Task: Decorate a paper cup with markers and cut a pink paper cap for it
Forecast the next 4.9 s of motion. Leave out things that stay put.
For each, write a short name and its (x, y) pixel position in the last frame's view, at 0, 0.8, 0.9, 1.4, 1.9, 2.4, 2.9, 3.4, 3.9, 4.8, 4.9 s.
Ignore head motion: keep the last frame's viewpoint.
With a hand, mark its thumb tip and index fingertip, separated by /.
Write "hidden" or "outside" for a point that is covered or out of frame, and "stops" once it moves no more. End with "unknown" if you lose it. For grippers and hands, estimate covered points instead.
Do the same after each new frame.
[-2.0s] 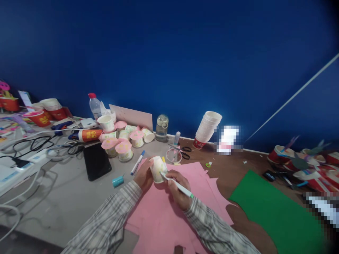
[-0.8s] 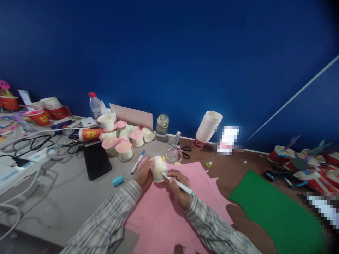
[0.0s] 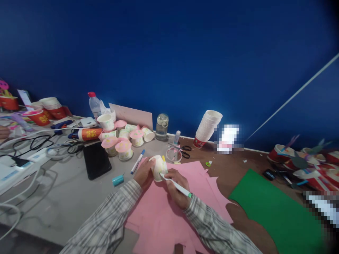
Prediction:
right hand: (168, 180)/(165, 178) (169, 180)/(165, 177) (170, 179)/(166, 177) (171, 175)/(168, 172) (171, 176)/(167, 173) (171, 176)/(167, 173) stops

